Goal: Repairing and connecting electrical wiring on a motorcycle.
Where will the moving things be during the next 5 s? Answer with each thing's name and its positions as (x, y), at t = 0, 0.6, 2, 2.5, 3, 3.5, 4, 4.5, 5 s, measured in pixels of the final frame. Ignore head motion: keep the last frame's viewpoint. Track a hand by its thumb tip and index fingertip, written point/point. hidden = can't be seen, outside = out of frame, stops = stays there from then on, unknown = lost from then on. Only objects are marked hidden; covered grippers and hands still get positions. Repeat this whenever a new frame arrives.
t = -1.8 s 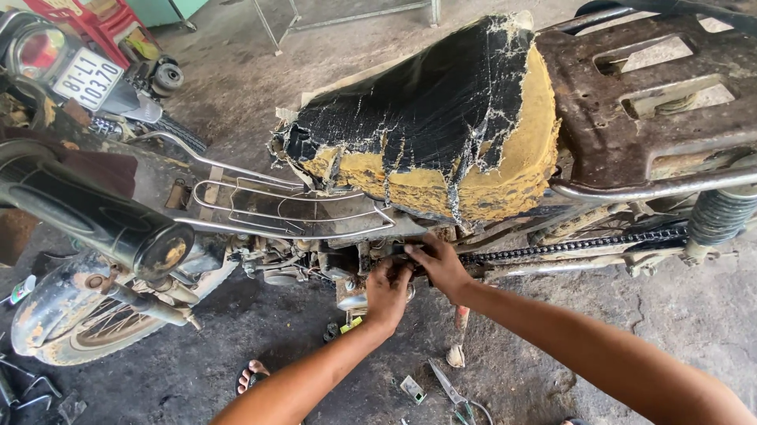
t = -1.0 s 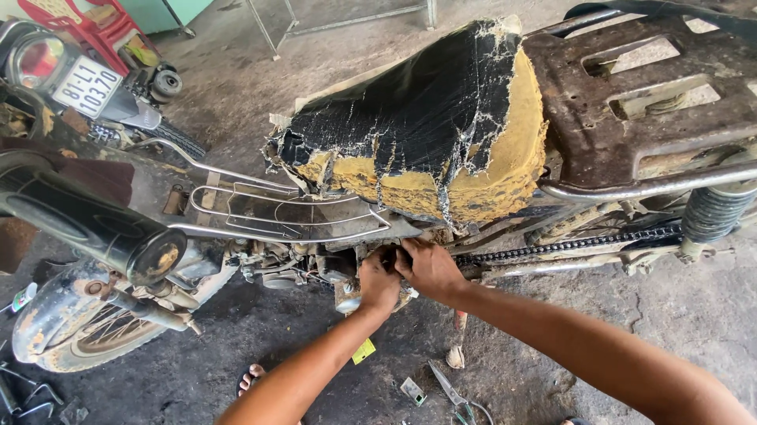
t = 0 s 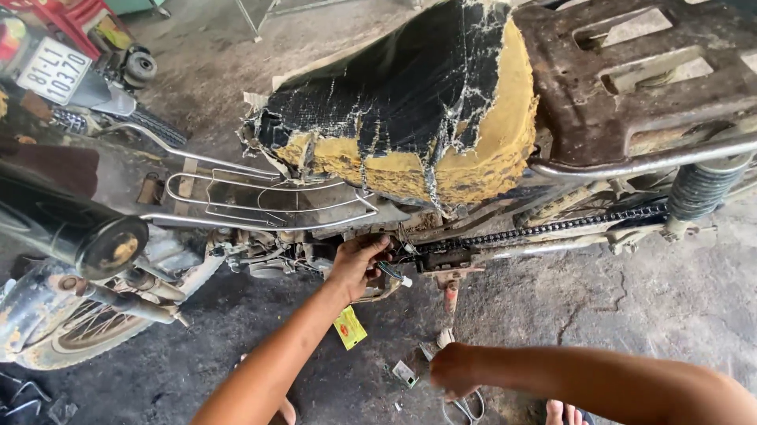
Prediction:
bundle of coloured wires with white connector: (395, 264) (391, 271) (410, 269) (405, 269) (404, 252) (397, 260) (400, 250) (408, 247) (398, 247)
left hand: (385, 240)/(385, 240) (384, 241)/(386, 242) (399, 244)/(385, 241) (392, 255)/(383, 250) (395, 252)/(395, 249) (390, 245)/(383, 241) (396, 246)/(394, 251) (393, 242)/(395, 249) (387, 235)/(394, 240)
right hand: (440, 401)/(443, 384) (435, 369)/(444, 361) (396, 286)/(399, 280) (404, 283)/(403, 282) (417, 259)/(421, 247) (412, 256)/(413, 258) (400, 257)/(402, 263) (402, 256)/(402, 260) (396, 255)/(388, 264)

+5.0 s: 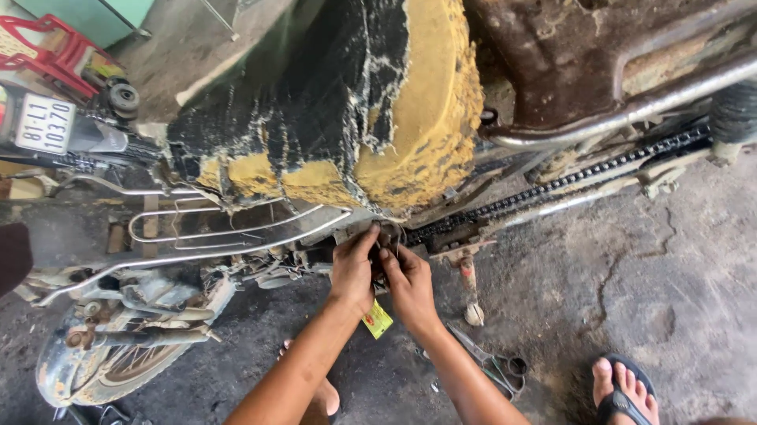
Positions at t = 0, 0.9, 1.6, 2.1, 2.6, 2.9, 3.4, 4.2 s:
metal scissors: (487, 360) (483, 352) (476, 355) (478, 345) (492, 352) (452, 269) (426, 247) (431, 247)
bundle of coloured wires with white connector: (389, 240) (397, 262) (392, 263) (393, 262) (390, 264) (393, 264) stops
left hand: (374, 229)/(383, 232) (385, 243)/(388, 238) (385, 245)/(388, 239) (382, 243)/(386, 238) (385, 243)/(388, 238) (389, 246)/(392, 241) stops
right hand: (387, 251)/(381, 260) (501, 366)/(504, 357) (482, 356)/(489, 364) (496, 342)/(505, 341) (490, 351)/(502, 341) (473, 270)/(471, 258) (434, 256)/(448, 247) (445, 246)/(453, 251)

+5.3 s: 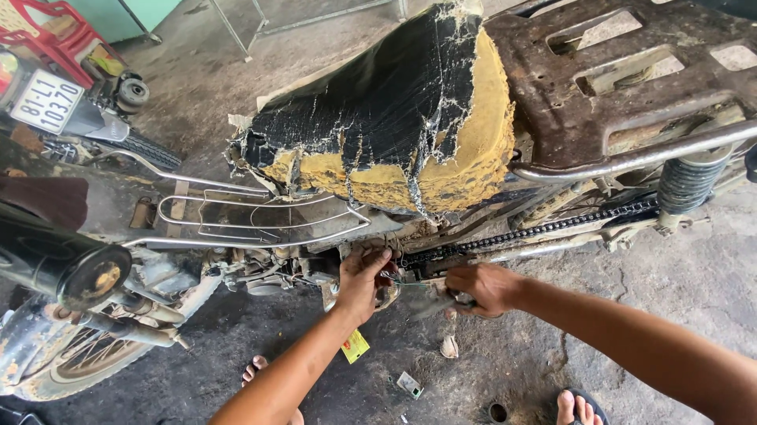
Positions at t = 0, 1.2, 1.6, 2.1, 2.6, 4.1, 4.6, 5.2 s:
metal scissors: (447, 301) (501, 348) stops
left hand: (387, 255)/(389, 247) (405, 280)/(410, 283) (412, 288)/(409, 284) (385, 259)/(382, 256) (381, 257)/(382, 257) (381, 274)/(382, 268) (385, 277)/(386, 272) (399, 280)/(399, 268)
right hand: (446, 305)/(449, 296) (395, 233)/(399, 244) (387, 243)/(391, 233) (385, 248)/(391, 236) (415, 289)/(415, 279) (405, 299)/(399, 289) (403, 276)/(404, 272) (416, 274)/(413, 270)

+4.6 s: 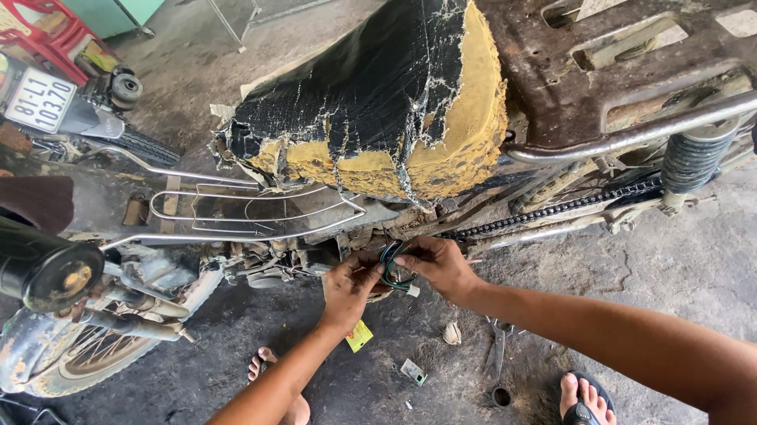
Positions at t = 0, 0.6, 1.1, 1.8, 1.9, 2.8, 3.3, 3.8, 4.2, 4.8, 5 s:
bundle of coloured wires with white connector: (394, 267) (405, 265) (407, 258) (403, 251) (398, 249) stops
left hand: (381, 268)/(382, 262) (395, 270)/(395, 258) (395, 240)/(397, 232) (393, 240)/(390, 237) (386, 243)/(384, 237) (382, 248)/(381, 236) (381, 248)/(382, 237) (382, 241)/(380, 243) (381, 250)/(379, 233) stops
right hand: (399, 266)/(400, 261) (412, 264)/(410, 260) (419, 261)/(415, 259) (417, 246)/(412, 240) (411, 243)/(406, 236) (398, 245)/(393, 238) (399, 247)/(394, 239) (404, 248)/(390, 241) stops

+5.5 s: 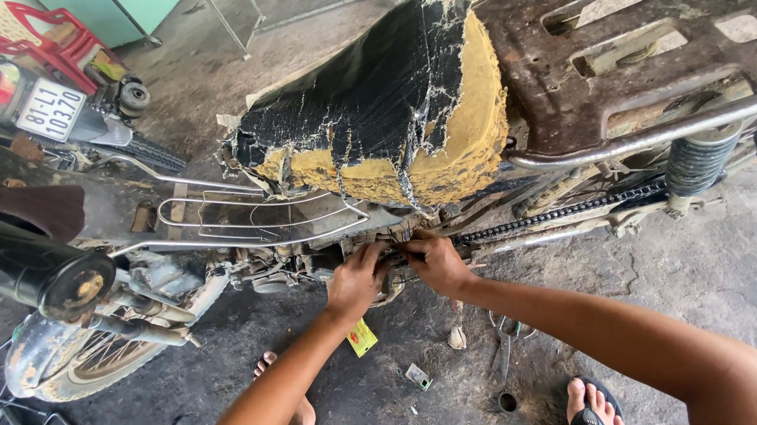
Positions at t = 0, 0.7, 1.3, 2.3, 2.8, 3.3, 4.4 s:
roll of black electrical tape: (507, 401) (507, 401) (507, 401) (507, 401) (507, 401) hidden (411, 250)
bundle of coloured wires with white connector: (394, 255) (397, 251) (394, 255) (395, 274) (403, 267) (392, 271) (400, 275)
left hand: (387, 261)/(382, 246) (382, 254)/(384, 243) (384, 249)/(381, 246) (385, 250)/(388, 246) (392, 250)/(395, 252) (386, 244)/(391, 250) (405, 267)/(405, 256)
right hand: (407, 256)/(390, 249) (408, 255)/(397, 245) (406, 257)/(396, 246) (392, 254)/(398, 255) (437, 352)/(438, 345) (486, 396)/(494, 375) (418, 268)/(420, 257)

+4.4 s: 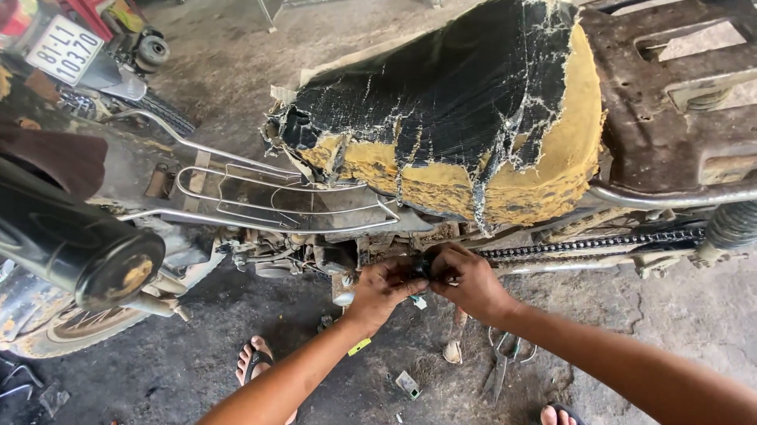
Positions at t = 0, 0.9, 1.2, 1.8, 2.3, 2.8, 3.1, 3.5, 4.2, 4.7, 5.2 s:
roll of black electrical tape: (428, 264) (432, 269) (430, 273) (430, 258) (424, 255) (413, 255) (409, 254) (407, 256) (423, 269) (394, 255) (419, 262)
left hand: (420, 282)/(420, 269) (412, 274)/(414, 268) (406, 273)/(407, 270) (402, 253)/(406, 253) (406, 259)/(408, 253) (405, 262)/(399, 253) (409, 266)/(400, 249) (390, 249)/(398, 251) (408, 261)/(411, 260) (405, 277)/(398, 254) (407, 265)/(403, 249)
right hand: (432, 284)/(436, 272) (423, 283)/(432, 267) (418, 293)/(429, 280) (427, 257)/(432, 245) (417, 262)/(418, 251) (425, 258)/(416, 250) (421, 257)/(416, 252) (422, 257)/(426, 246) (419, 283)/(423, 270) (409, 260)/(410, 253) (416, 264)/(417, 255)

